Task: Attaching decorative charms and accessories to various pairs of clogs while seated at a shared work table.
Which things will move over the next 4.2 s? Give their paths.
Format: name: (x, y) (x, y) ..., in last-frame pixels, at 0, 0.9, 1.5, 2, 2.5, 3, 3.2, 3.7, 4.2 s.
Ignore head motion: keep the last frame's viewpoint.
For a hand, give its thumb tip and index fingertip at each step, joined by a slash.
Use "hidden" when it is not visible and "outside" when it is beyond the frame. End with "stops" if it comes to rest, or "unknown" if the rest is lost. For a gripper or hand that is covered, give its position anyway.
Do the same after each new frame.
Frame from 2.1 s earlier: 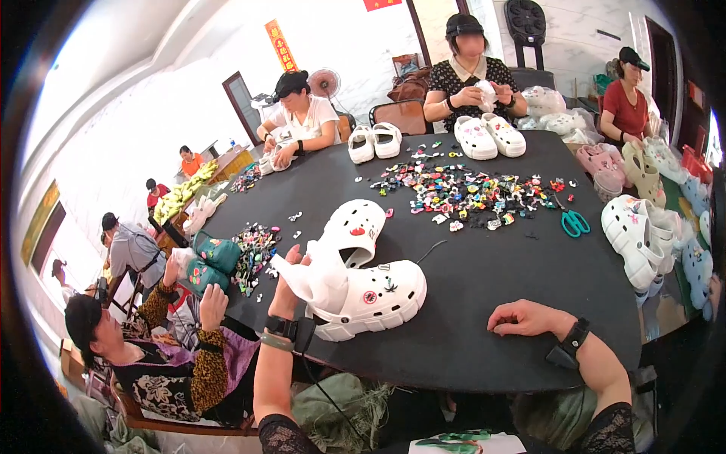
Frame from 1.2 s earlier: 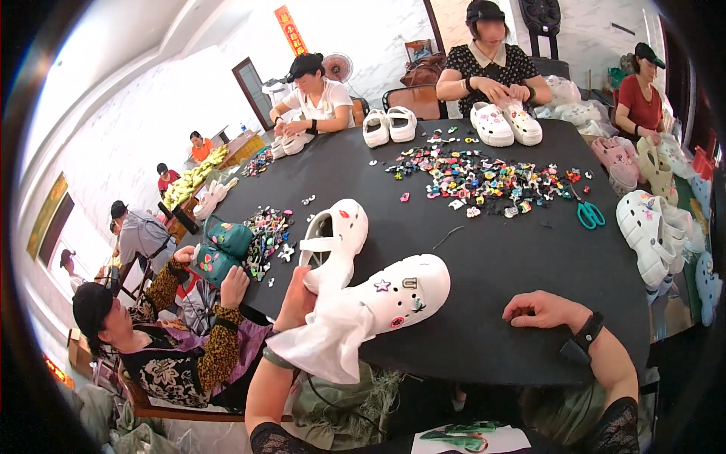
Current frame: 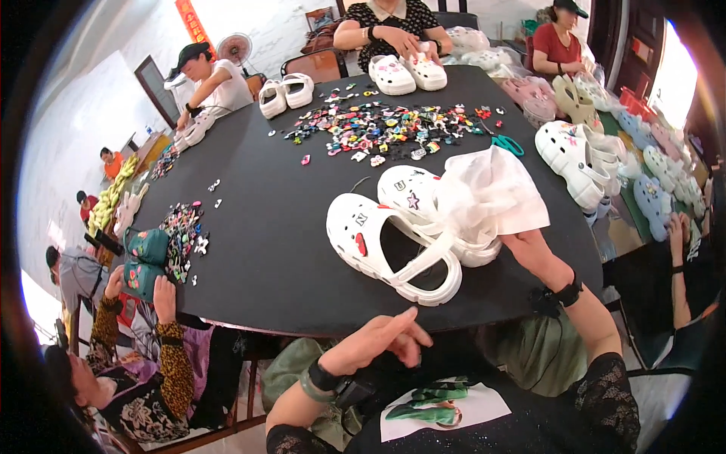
pair of white clogs with charms: (417, 227) (414, 235) (398, 234) (409, 218) (505, 156) (518, 159) stops
left hand: (414, 316)/(423, 337) (404, 316)/(385, 307) (452, 326)/(430, 283) (398, 307)/(368, 277) (408, 309)/(398, 295) (424, 309)/(417, 296) stops
right hand: (495, 232)/(493, 210) (496, 261)/(500, 238) (429, 246)/(438, 188) (441, 185)/(442, 179) (517, 152)/(510, 139) (545, 158)/(538, 143) (552, 164)/(544, 148) (559, 162)/(553, 145) (567, 166)/(560, 149)

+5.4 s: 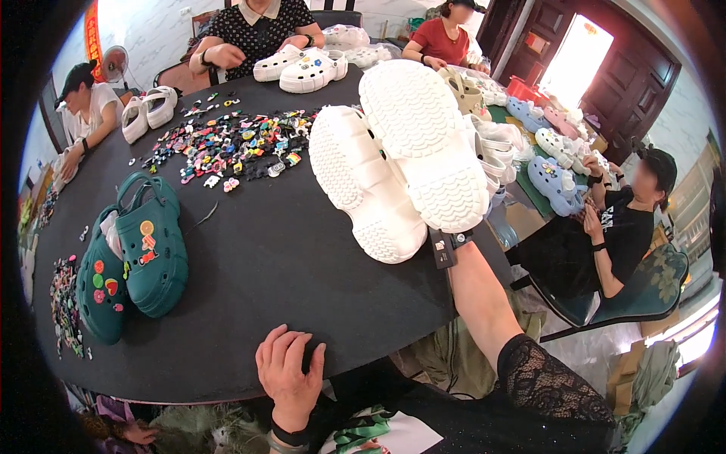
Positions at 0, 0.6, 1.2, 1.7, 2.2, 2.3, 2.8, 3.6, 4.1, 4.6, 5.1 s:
pair of white clogs with charms: (397, 162) (322, 222) (265, 279) (280, 281) (294, 276) (294, 281) (284, 284) (550, 232) (538, 181) (520, 194) (526, 191)
left hand: (317, 348)/(306, 339) (311, 365)/(239, 326) (229, 330)/(225, 303) (249, 325)/(242, 314) (278, 342)/(269, 332) (271, 343)/(269, 338) (249, 350)/(255, 344) (258, 358)/(255, 350) (261, 361)/(254, 357) (282, 349)/(276, 350) (300, 342)/(292, 345)
right hand: (446, 169)/(438, 147) (377, 192)/(368, 166) (316, 323)/(275, 277) (353, 285)/(364, 235) (333, 285)/(346, 233) (331, 300)/(345, 255) (312, 290)/(322, 281) (570, 252)/(570, 245) (550, 189)/(548, 182) (502, 170)/(498, 163) (523, 173)/(522, 158)

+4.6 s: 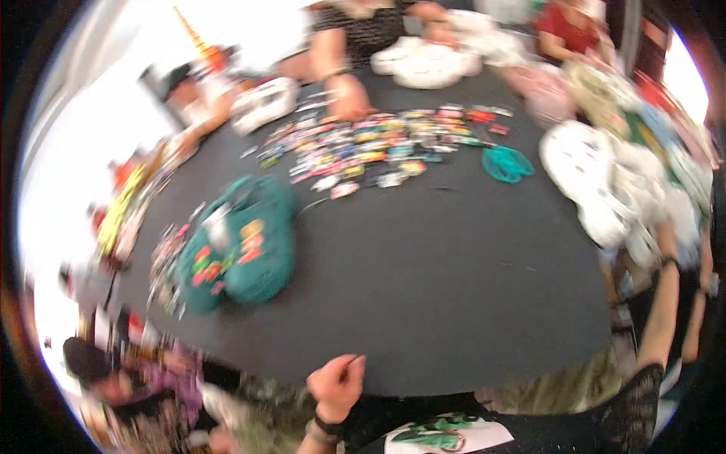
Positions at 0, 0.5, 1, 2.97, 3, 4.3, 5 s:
pair of teal clogs with charms: (238, 244) (238, 244) (238, 244) (313, 295) (312, 295) (398, 260) (417, 246)
left hand: (358, 360)/(352, 360) (373, 362)/(365, 362) (201, 293)/(158, 293) (308, 384)/(249, 322) (299, 384)/(244, 320) (280, 334)/(263, 319) (336, 350)/(343, 331)
right hand: (633, 198)/(630, 188) (653, 214)/(654, 194) (481, 338)/(468, 265) (382, 295)/(381, 253) (382, 298)/(378, 255) (422, 273)/(439, 249) (452, 242)/(475, 245)

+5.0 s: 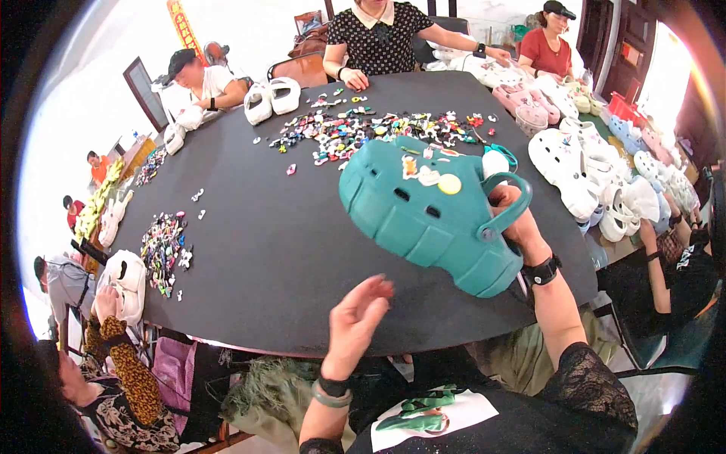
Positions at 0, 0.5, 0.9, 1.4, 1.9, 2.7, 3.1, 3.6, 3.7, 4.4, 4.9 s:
pair of teal clogs with charms: (437, 213) (409, 237) (407, 239) (404, 242) (384, 258) (380, 268) (378, 268) (379, 270) (376, 281) (373, 325) (378, 264)
left hand: (380, 298)/(383, 281) (382, 271)/(377, 262) (389, 280)/(376, 266) (342, 279)/(365, 256) (295, 303)/(336, 263) (327, 308)/(308, 271) (324, 313)/(306, 272) (310, 328)/(297, 278) (283, 321)/(301, 269) (316, 334)/(307, 293) (291, 283)/(312, 253)
right hand: (472, 203)/(487, 209) (437, 237)/(446, 222) (444, 242)/(449, 228) (445, 243)/(454, 235) (430, 256)/(430, 231) (438, 256)/(437, 239) (432, 257)/(436, 239) (445, 266)/(437, 248) (453, 271)/(444, 261) (459, 304)/(439, 292) (439, 268)/(432, 248)

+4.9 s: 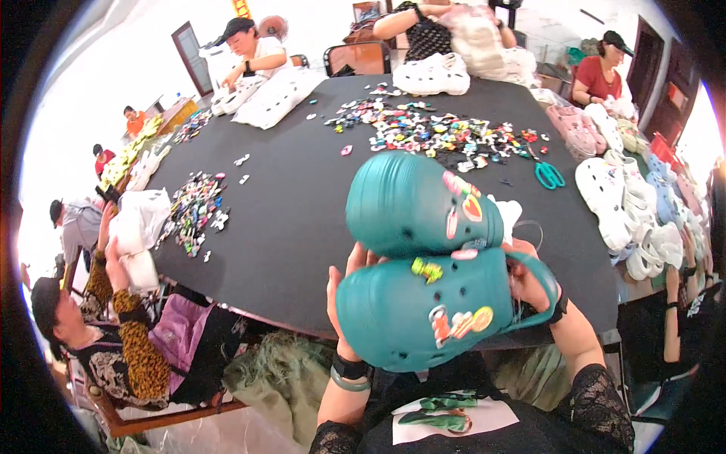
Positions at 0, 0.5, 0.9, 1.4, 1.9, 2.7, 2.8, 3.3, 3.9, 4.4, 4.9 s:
pair of teal clogs with charms: (429, 261) (539, 183) (517, 183) (563, 197) (542, 241) (544, 242) (540, 241) (564, 300) (561, 255) (549, 247) (552, 252)
left hand: (336, 267)/(363, 239) (395, 280)/(410, 270) (395, 282)/(410, 274) (392, 279)/(403, 273) (426, 293)/(427, 287) (414, 289)/(416, 285) (415, 289)/(417, 285) (412, 287)/(415, 284) (411, 287)/(415, 284) (412, 287)/(415, 286) (408, 288)/(410, 283)
right hand: (481, 274)/(479, 254) (521, 234)/(531, 207) (536, 232)/(526, 214) (601, 221)/(583, 201) (554, 250)/(570, 229) (553, 253)/(573, 249) (551, 255)/(570, 252) (580, 317)/(593, 315) (573, 277)/(589, 275) (564, 287)/(589, 267) (560, 282)/(574, 281)

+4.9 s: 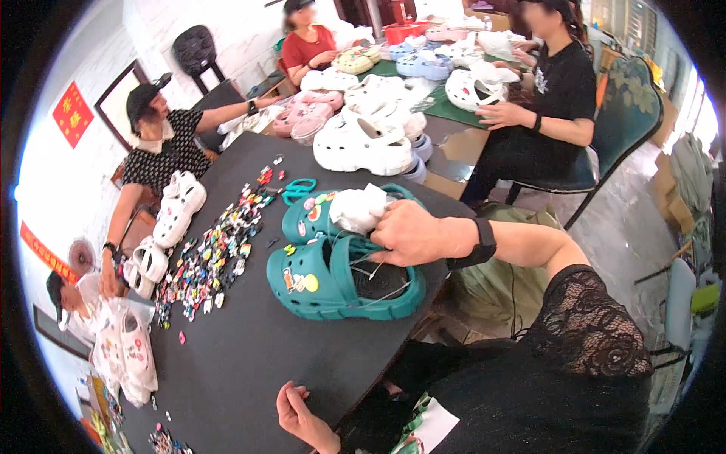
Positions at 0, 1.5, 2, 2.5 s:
pair of teal clogs with charms: (346, 252) (440, 122) stops
left hand: (293, 389)/(294, 382) (325, 380)/(309, 378) (325, 374)/(311, 373) (333, 405)/(317, 400)
right hand: (378, 261)/(391, 243) (450, 124)/(458, 122) (430, 217)/(431, 210) (354, 372)/(313, 362)

